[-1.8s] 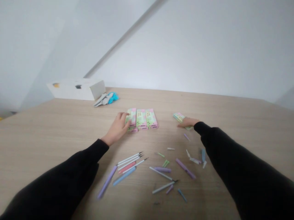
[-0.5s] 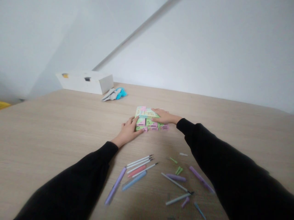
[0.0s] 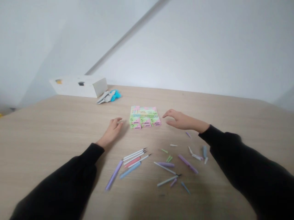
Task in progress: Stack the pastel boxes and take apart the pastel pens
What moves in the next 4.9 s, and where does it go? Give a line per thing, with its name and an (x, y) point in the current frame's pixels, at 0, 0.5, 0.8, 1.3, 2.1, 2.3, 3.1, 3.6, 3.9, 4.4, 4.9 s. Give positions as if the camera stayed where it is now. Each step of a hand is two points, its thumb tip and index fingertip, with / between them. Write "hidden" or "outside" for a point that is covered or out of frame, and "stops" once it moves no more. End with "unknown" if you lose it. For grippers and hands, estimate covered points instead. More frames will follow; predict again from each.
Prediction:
blue pen barrel: (205, 152) (205, 152) (204, 153) (211, 160) (161, 214) outside (197, 211) (201, 217) (197, 216) (189, 209) (190, 211)
blue pen cap with clip: (130, 170) (130, 170) (130, 170) (130, 170) (136, 167) (137, 166) (154, 192) outside outside (161, 216) (160, 213)
left hand: (122, 122)/(122, 119) (129, 149)/(131, 148) (150, 164)/(151, 164) (165, 183)/(165, 183) (141, 165)/(138, 169) (136, 163)/(129, 166) (156, 183)/(157, 192) (172, 214)/outside (171, 213)/outside (169, 203)/(165, 214) (165, 201)/(170, 218)
right hand: (167, 122)/(162, 119) (210, 144)/(207, 146) (201, 145)/(206, 152) (202, 149)/(198, 152) (161, 215)/(162, 205) (161, 215)/(161, 213) (193, 186)/(187, 189) (194, 192)/(188, 189) (189, 197)/(184, 190) (183, 196)/(180, 189) (184, 195)/(181, 191)

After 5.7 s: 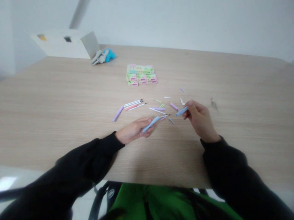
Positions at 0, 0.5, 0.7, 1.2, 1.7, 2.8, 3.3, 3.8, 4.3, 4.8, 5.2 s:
blue pen barrel: (182, 111) (168, 125) (164, 127) (165, 125) (167, 129) (170, 130) (180, 113) (179, 115) stops
blue pen cap with clip: (151, 125) (153, 124) (154, 123) (150, 117) (152, 122) (156, 135) (142, 114) (143, 116) (144, 116) stops
left hand: (154, 121)/(154, 125) (155, 123)/(159, 123) (155, 123)/(157, 123) (151, 117)/(152, 117) (153, 120)/(152, 116) (161, 138)/(153, 145) (146, 116)/(144, 119) (148, 118)/(148, 121) (149, 119)/(150, 123) (150, 121)/(150, 126) (150, 121)/(150, 125)
right hand: (188, 101)/(185, 112) (163, 128)/(167, 129) (160, 130)/(167, 132) (162, 127)/(163, 130) (158, 135)/(157, 125) (160, 130)/(159, 132) (181, 117)/(176, 111) (180, 117)/(175, 112) stops

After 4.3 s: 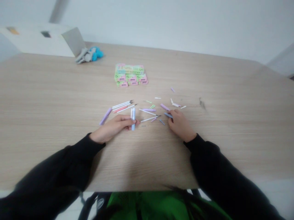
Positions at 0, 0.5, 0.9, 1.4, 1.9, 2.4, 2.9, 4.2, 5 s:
small purple pen piece: (173, 90) (173, 90) (173, 90) (173, 90) (173, 90) (173, 90) (173, 90) (162, 94) (146, 128)
left hand: (138, 122)/(139, 125) (139, 123)/(139, 128) (139, 123)/(140, 127) (139, 124)/(139, 128) (141, 125)/(138, 130) (141, 125)/(139, 131) (141, 125)/(138, 131) (139, 120)/(136, 127) (145, 126)/(141, 132)
right hand: (171, 118)/(166, 114) (170, 118)/(167, 114) (170, 118)/(167, 114) (170, 117)/(166, 114) (168, 116)/(165, 114) (168, 117)/(165, 114) (169, 114)/(167, 111) (164, 97)/(160, 96) (147, 129)/(144, 128)

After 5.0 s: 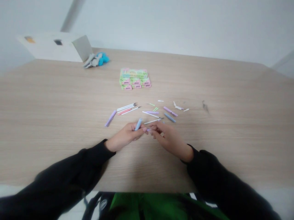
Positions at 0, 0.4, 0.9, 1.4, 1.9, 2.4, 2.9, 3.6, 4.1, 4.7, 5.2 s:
small purple pen piece: (149, 130) (150, 128) (149, 128) (149, 129) (150, 129) (150, 131) (150, 130) (149, 132) (162, 117) (182, 90) (162, 92)
left hand: (148, 128)/(144, 134) (146, 127)/(145, 133) (146, 126)/(144, 133) (148, 130)/(144, 134) (147, 127)/(144, 135) (150, 133)/(145, 136) (150, 131)/(145, 135) (149, 133)/(145, 138) (149, 130)/(145, 137) (145, 123)/(146, 135) (148, 130)/(146, 140)
right hand: (150, 131)/(147, 130) (155, 128)/(148, 128) (155, 128)/(149, 127) (153, 128)/(152, 133) (151, 132)/(150, 127) (153, 129)/(157, 138) (151, 132)/(152, 134) (151, 136)/(145, 134) (165, 118)/(161, 117) (182, 92)/(181, 92) (162, 93)/(163, 93)

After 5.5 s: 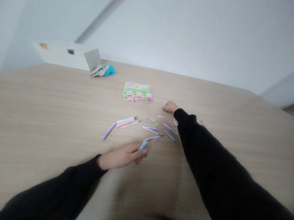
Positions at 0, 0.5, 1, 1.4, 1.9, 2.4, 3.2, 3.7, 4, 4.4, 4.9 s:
blue pen cap with clip: (143, 146) (144, 144) (148, 147) (171, 104) (167, 108) stops
pink pen piece: (124, 125) (124, 125) (124, 125) (124, 125) (124, 125) (124, 125) (124, 125) (124, 125) (126, 124) (128, 123) (140, 133)
left hand: (148, 150)/(143, 160) (142, 151)/(149, 151) (148, 148)/(151, 151) (146, 144)/(147, 146) (146, 146)/(147, 152) (145, 148)/(145, 152) (146, 148)/(152, 137) (124, 122)/(123, 117) (128, 123)/(125, 119) (127, 123)/(124, 123) (140, 133)/(141, 131)
right hand: (164, 109)/(165, 110) (162, 107)/(160, 109) (152, 145)/(149, 147) (177, 107)/(175, 108) (170, 111)/(171, 114) (171, 122)/(172, 124) (183, 128)/(186, 120) (184, 130)/(180, 127) (183, 131)/(179, 128) (182, 132)/(178, 130) (180, 130)/(176, 129)

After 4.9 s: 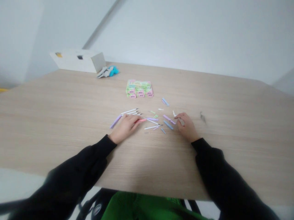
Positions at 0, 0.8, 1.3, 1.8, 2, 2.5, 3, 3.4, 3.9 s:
blue pen cap with clip: (165, 102) (165, 102) (165, 102) (165, 102) (165, 102) (165, 101) (165, 100) (158, 99) (144, 128)
pink pen piece: (141, 121) (146, 126) (173, 100) (170, 98) (168, 98) (155, 103) stops
left hand: (141, 122)/(143, 121) (143, 123)/(143, 127) (140, 126)/(142, 126) (138, 125)/(140, 125) (138, 124)/(140, 125) (135, 122)/(135, 127) (137, 123)/(136, 129) (139, 124)/(141, 124) (146, 125)/(149, 131)
right hand: (178, 121)/(174, 119) (151, 125)/(149, 129) (177, 101)/(176, 103) unknown

